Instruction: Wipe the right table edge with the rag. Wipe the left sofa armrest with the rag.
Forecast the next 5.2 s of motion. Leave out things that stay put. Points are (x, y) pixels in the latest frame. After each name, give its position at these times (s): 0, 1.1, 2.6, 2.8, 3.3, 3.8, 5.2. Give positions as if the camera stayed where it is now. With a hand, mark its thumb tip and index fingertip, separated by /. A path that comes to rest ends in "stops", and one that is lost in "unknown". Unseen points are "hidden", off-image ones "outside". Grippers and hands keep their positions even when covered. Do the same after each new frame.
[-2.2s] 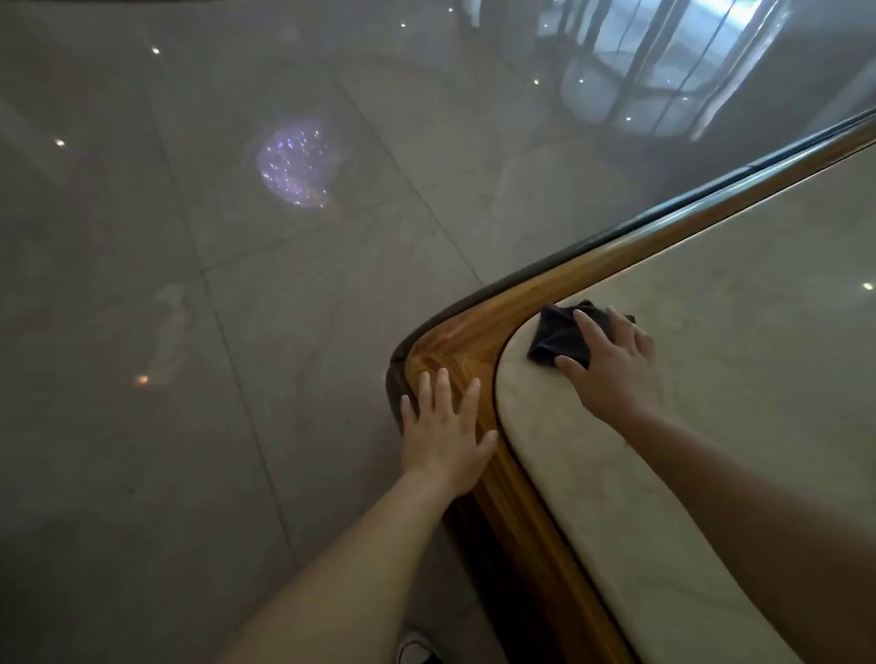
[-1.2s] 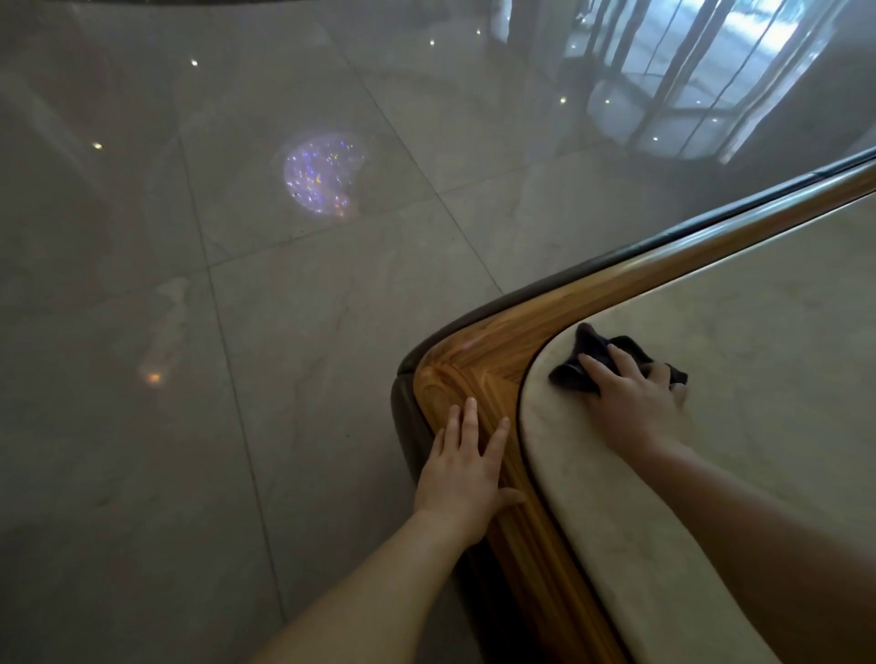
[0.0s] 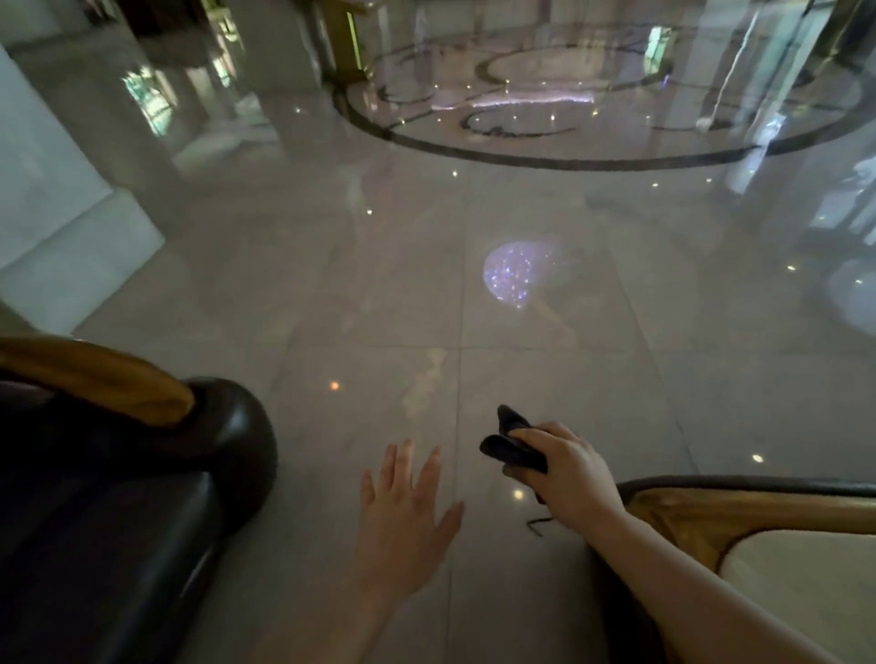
dark rag: (513, 444) (80, 404) (122, 390) (129, 377) (114, 365) (119, 368) (92, 336)
left hand: (458, 497)/(433, 441) outside (88, 394)/(61, 383) (90, 393)/(66, 386) (91, 383)/(68, 373) (89, 382)/(67, 373) (87, 371)/(68, 373)
right hand: (505, 466)/(509, 430) (65, 433)/(70, 411) (118, 418)/(115, 392) (128, 403)/(125, 377) (113, 385)/(116, 364) (117, 391)/(111, 374) (91, 343)/(91, 333)

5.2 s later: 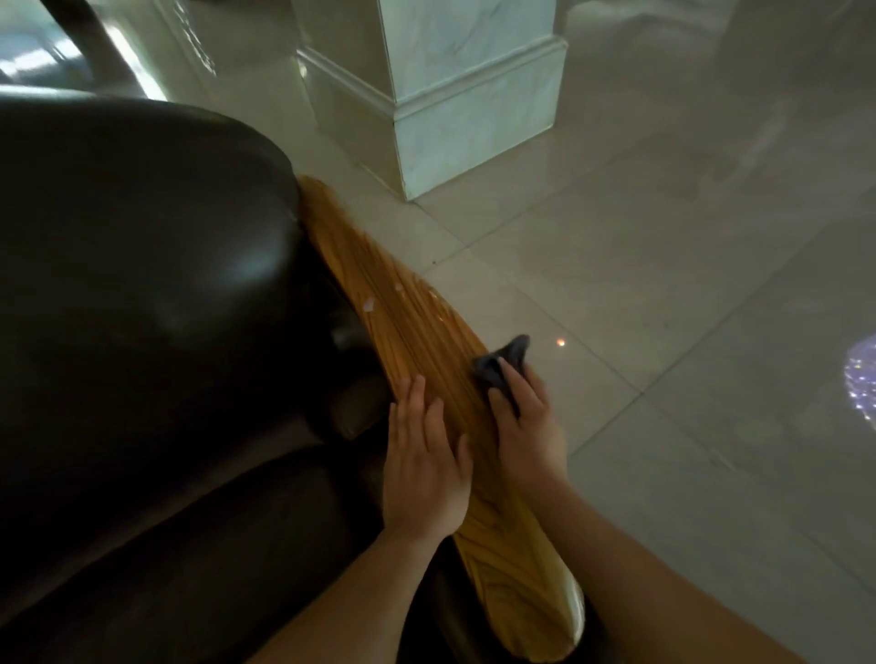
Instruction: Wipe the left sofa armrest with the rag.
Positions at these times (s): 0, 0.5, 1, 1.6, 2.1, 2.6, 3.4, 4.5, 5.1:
dark rag: (501, 368) (478, 364) (454, 349) (446, 335) (391, 257) (394, 286) (399, 297) (320, 216) (361, 268)
left hand: (460, 431)/(432, 401) (463, 431)/(432, 393) (443, 406)/(394, 381) (459, 415)/(406, 386) (444, 359)/(392, 349) (438, 370)/(396, 353) (440, 376)/(403, 356) (448, 374)/(407, 354) (452, 352)/(395, 353)
right hand: (495, 386)/(501, 356) (473, 395)/(472, 362) (448, 412)/(424, 386) (460, 368)/(436, 348) (399, 268)/(382, 255) (407, 310)/(393, 293) (407, 330)/(390, 324) (326, 235)/(318, 219) (357, 295)/(340, 288)

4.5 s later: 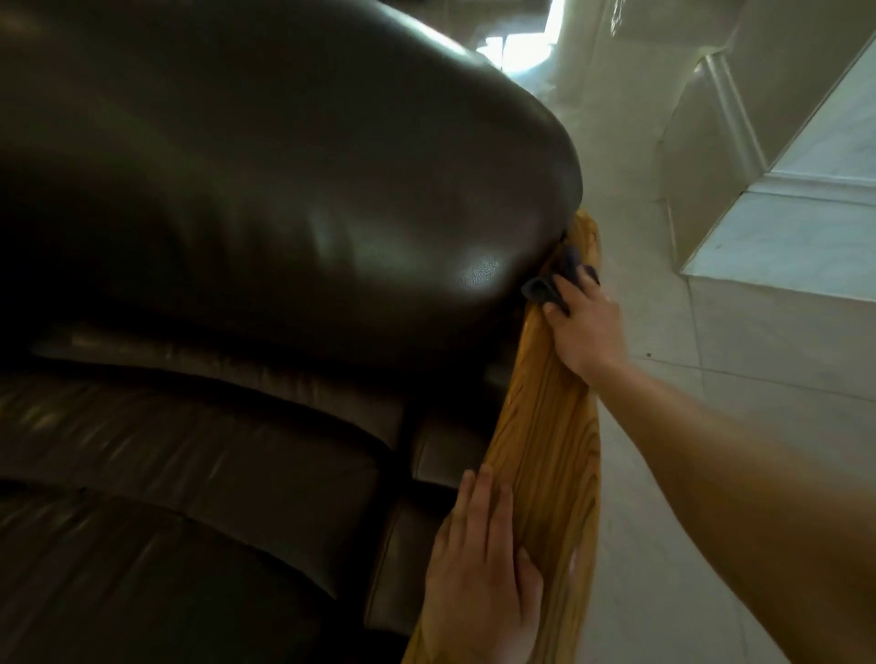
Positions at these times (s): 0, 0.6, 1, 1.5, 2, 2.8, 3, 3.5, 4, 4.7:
dark rag: (558, 279) (545, 370) (560, 431) (546, 596) (527, 476) (541, 473) (540, 524) outside outside outside
left hand: (527, 559)/(510, 491) (549, 551)/(499, 479) (553, 623)/(533, 516) (479, 552)/(501, 517) (467, 495)/(482, 462) (465, 577)/(497, 512) (471, 590)/(498, 516) (480, 659)/(499, 558) outside outside
right hand: (546, 303)/(555, 278) (516, 394)/(511, 368) (545, 459)/(540, 425) (544, 637)/(534, 585) (466, 534)/(462, 493) (525, 507)/(530, 469) (514, 569)/(520, 525) outside outside outside

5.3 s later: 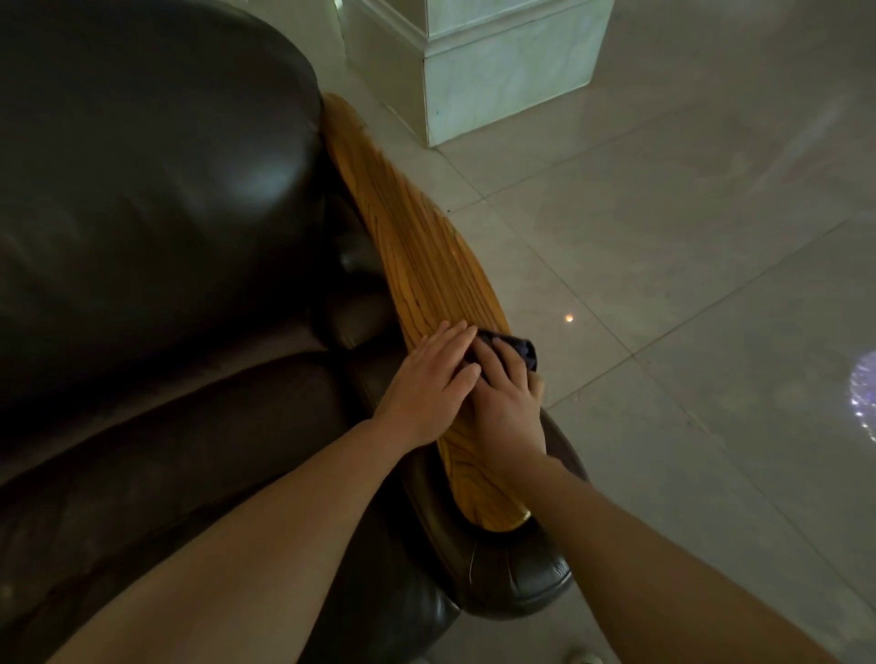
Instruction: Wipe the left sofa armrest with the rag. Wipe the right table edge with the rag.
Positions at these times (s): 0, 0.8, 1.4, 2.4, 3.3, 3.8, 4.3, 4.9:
dark rag: (502, 349) (478, 305) (614, 278) hidden hidden hidden hidden hidden
left hand: (473, 360)/(472, 323) (457, 396)/(443, 330) (579, 354)/(531, 238) unknown
right hand: (455, 400)/(460, 351) (484, 327)/(479, 303) (613, 288)/(622, 223) unknown

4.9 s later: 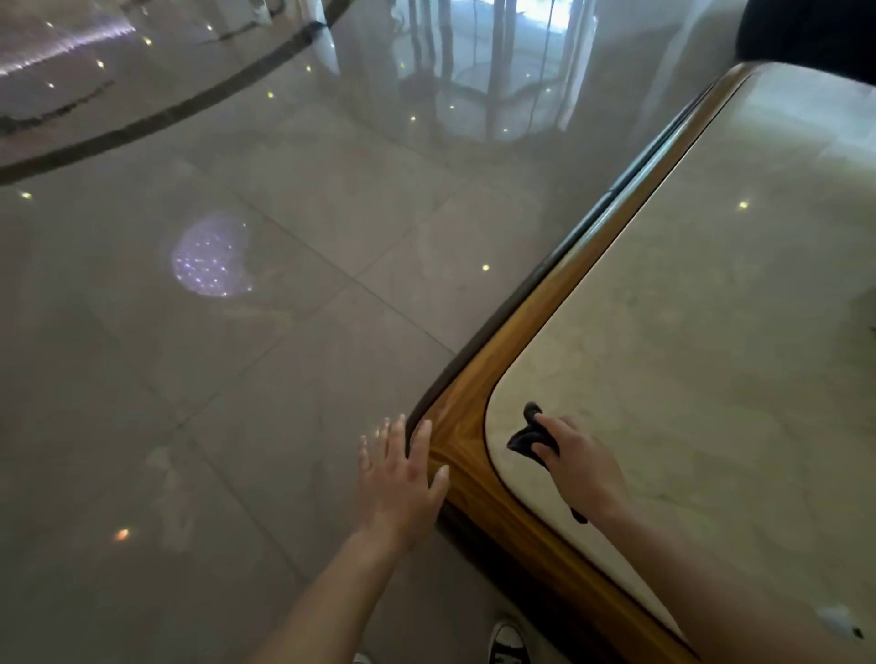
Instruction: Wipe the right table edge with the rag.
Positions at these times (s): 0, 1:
dark rag: (535, 438) (520, 406)
left hand: (445, 462)/(425, 417) (493, 470)/(470, 415)
right hand: (537, 438)/(535, 412) (503, 427)/(509, 393)

